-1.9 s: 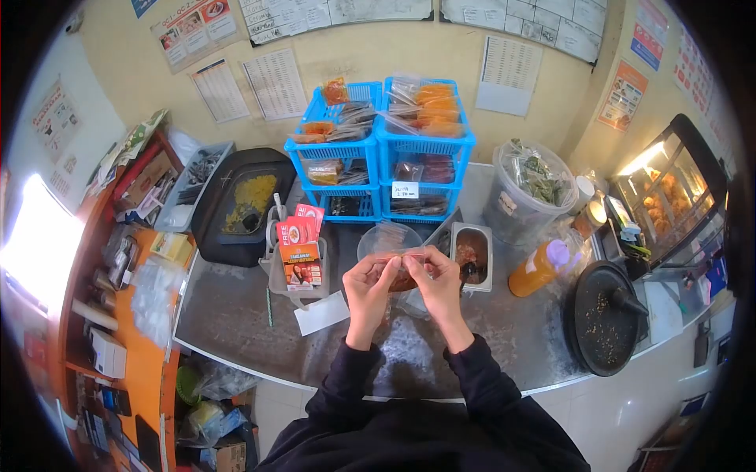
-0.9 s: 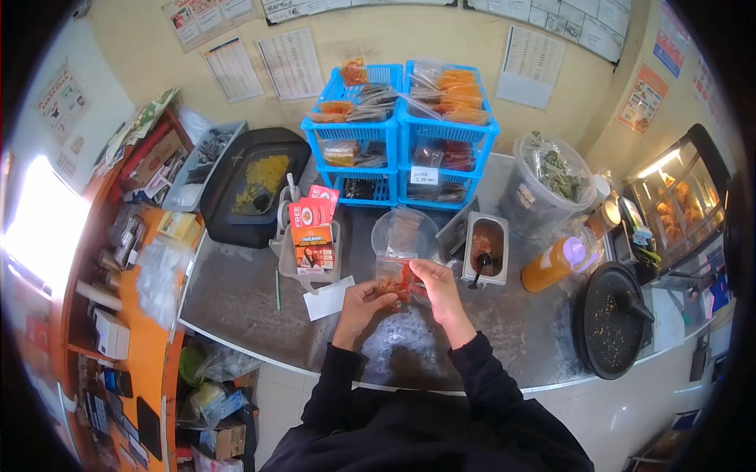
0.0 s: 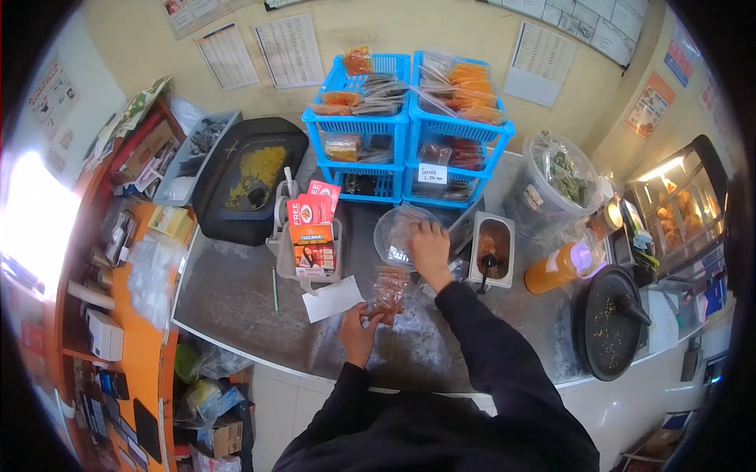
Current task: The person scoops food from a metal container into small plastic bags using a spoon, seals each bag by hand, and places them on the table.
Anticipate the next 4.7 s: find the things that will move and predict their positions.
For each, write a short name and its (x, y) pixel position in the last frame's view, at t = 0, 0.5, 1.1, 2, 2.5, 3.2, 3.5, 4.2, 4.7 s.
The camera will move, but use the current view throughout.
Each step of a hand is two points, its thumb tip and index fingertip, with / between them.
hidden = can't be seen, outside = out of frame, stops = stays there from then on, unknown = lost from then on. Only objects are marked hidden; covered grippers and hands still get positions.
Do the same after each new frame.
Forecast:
small clear zip bag: hidden (413, 221) (445, 272) (456, 292) (462, 293) (479, 299) (481, 311) (462, 282) (480, 300)
black long-handled spoon: (487, 270) (487, 270) (487, 270) (487, 270) (487, 270) (487, 270) (487, 270) (491, 266) (498, 255)
left hand: (382, 317)/(364, 304) (369, 283)/(358, 272) (424, 284)/(430, 282) (459, 302)/(457, 299) (457, 296)/(453, 296) (482, 318)/(487, 275) (478, 322)/(495, 289) (468, 293)/(458, 271) (488, 310)/(481, 286)
right hand: (413, 236)/(414, 228) (420, 232)/(414, 226) (461, 263)/(458, 256) (469, 312)/(468, 299) (472, 288)/(477, 282) (490, 309)/(485, 300) (486, 315)/(488, 301) (486, 288)/(491, 269) (505, 255)/(504, 251)

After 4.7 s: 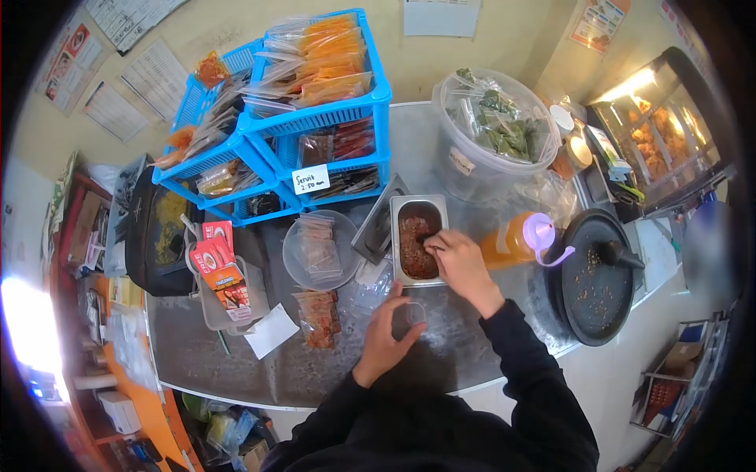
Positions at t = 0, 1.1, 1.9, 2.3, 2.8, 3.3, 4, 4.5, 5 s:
small clear zip bag: (409, 316) (406, 318) (401, 320) (403, 320) (374, 311) (393, 314) (390, 315) (391, 295) (411, 282)
black long-handled spoon: (430, 245) (444, 256) (432, 275) (444, 263) (467, 270) (424, 284) (461, 267) (478, 278) (495, 286)
rectangular metal food container: (419, 240) (424, 249) (425, 248) (425, 250) stops
left hand: (422, 325)/(407, 300) (418, 328)/(404, 302) (414, 328)/(399, 303) (417, 329)/(403, 304) (391, 316)/(373, 293) (406, 324)/(392, 296) (402, 324)/(388, 297) (404, 302)/(390, 280) (428, 291)/(411, 266)
right hand: (434, 250)/(430, 247) (441, 253)/(438, 254) (427, 281)/(425, 279) (442, 259)/(438, 261) (466, 267)/(459, 266) (430, 288)/(420, 283) (465, 260)/(456, 262) (488, 273)/(478, 269) (511, 289)/(500, 280)

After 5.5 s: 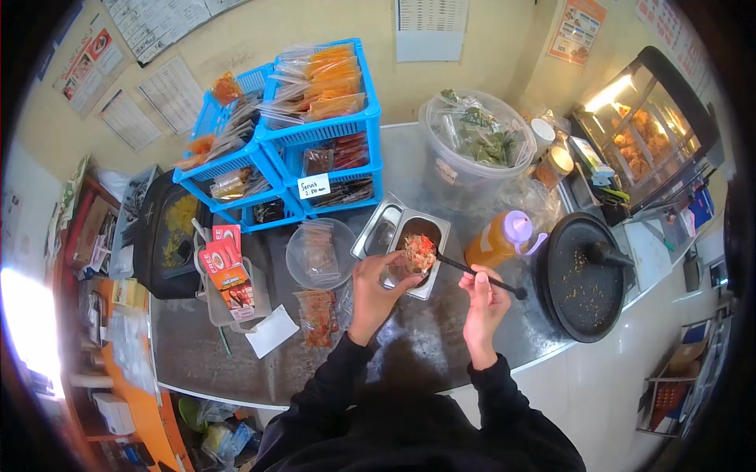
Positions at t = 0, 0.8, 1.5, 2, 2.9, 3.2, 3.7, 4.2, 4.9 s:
small clear zip bag: (404, 267) (402, 258) (402, 255) (402, 254) (397, 257) (399, 256) (395, 257) (388, 258) (381, 259)
black long-handled spoon: (469, 270) (461, 280) (463, 268) (477, 260) (451, 281) (459, 277) (469, 260) (444, 282) (435, 285)
left hand: (418, 280)/(400, 254) (418, 267)/(399, 244) (421, 259)/(403, 235) (414, 262)/(396, 240) (417, 263)/(394, 240) (418, 261)/(395, 239) (407, 266)/(391, 239) (405, 259)/(385, 238) (402, 260)/(379, 239)
right hand: (482, 273)/(473, 266) (462, 285)/(461, 279) (466, 269)/(463, 264) (484, 269)/(482, 258) (457, 287)/(452, 285) (463, 283)/(463, 276) (480, 264)/(473, 255) (445, 281)/(441, 277) (439, 286)/(432, 284)

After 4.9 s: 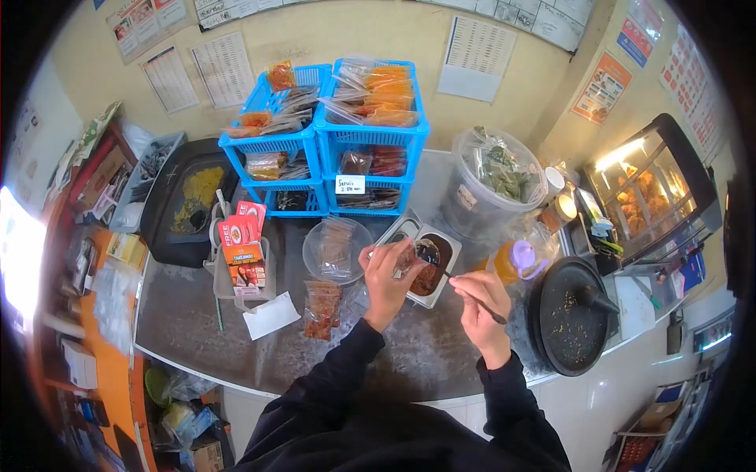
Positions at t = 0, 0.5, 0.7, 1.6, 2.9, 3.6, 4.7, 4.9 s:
small clear zip bag: (405, 258) (411, 257) (404, 264) (409, 263) (376, 269) (349, 287) (337, 302) (332, 305)
black long-handled spoon: (457, 282) (481, 273) (464, 275) (480, 269) (413, 281) (414, 288) stops
left hand: (423, 263)/(409, 239) (421, 266)/(406, 242) (419, 268)/(406, 243) (418, 269)/(401, 245) (380, 262)/(367, 248) (337, 277)/(340, 276) (324, 296)/(328, 291) (327, 300)/(330, 298)
right hand: (459, 285)/(455, 280) (480, 277)/(480, 271) (467, 277)/(463, 272) (487, 274)/(482, 268) (412, 295)/(416, 274) (347, 303)/(352, 296) (338, 298)/(338, 291) (333, 301)/(335, 296)

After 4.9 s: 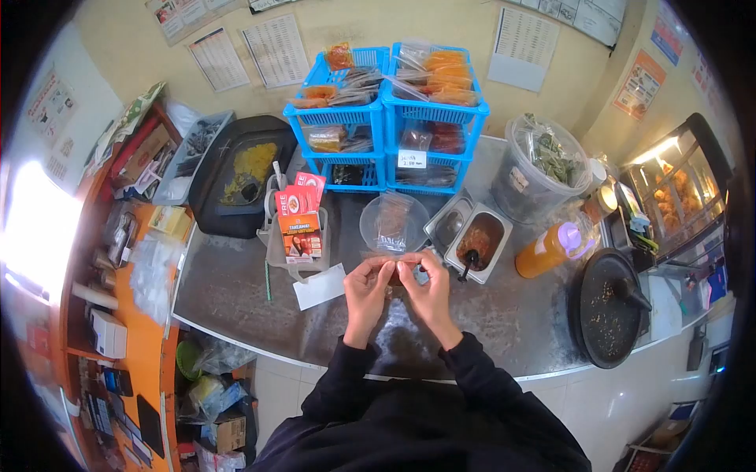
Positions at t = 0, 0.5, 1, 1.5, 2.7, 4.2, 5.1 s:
small clear zip bag: (396, 269) (380, 293) (372, 304) (369, 300) stops
small clear zip bag: hidden hidden hidden (392, 233) (429, 248) (449, 267) (440, 270)
left hand: (391, 265)/(393, 263) (370, 286)/(376, 282) (368, 314)/(362, 295) (371, 317)/(345, 295) (361, 281)/(356, 272) (443, 276)/(444, 279) (446, 287)/(435, 278)
right hand: (398, 264)/(400, 260) (392, 286)/(391, 284) (383, 292)/(377, 292) (395, 241)/(399, 229) (453, 239)/(450, 234) (499, 263)/(514, 255) (462, 273)/(468, 265)

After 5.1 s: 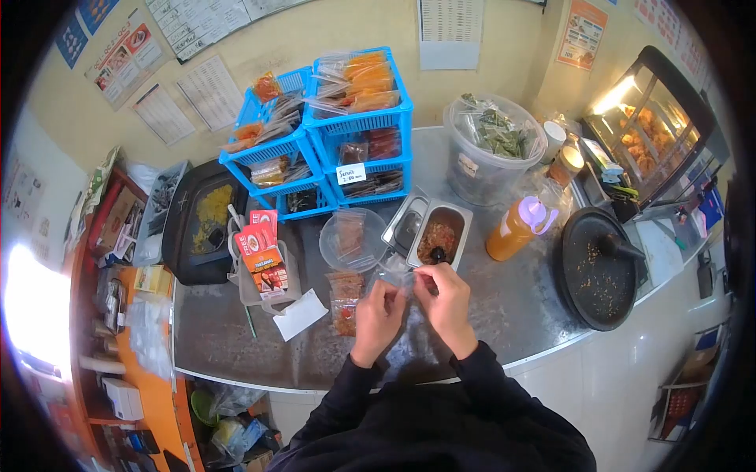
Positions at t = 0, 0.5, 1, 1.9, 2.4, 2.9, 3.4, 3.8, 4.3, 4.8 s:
small clear zip bag: (395, 281) (431, 307) (395, 281) (416, 281) (421, 287) (421, 287) (395, 273) (421, 248) (431, 238) (434, 231)
black long-handled spoon: (436, 256) (436, 256) (434, 264) (445, 245) (450, 248) (467, 254) (483, 252) (492, 240) stops
left hand: (406, 296)/(393, 289) (435, 322)/(439, 283) (405, 290)/(389, 264) (428, 291)/(412, 268) (433, 295)/(421, 273) (430, 297)/(418, 273) (410, 278)/(397, 257) (429, 257)/(418, 232) (440, 246)/(429, 222) (449, 238)/(429, 216)
right hand: (417, 279)/(421, 271) (433, 311)/(429, 303) (433, 284)/(437, 264) (448, 239)/(446, 232) (443, 241)/(443, 238) (465, 243)/(460, 244) (487, 239)/(482, 240) (503, 229)/(498, 228) (487, 229)/(485, 225) (486, 229)/(484, 222)

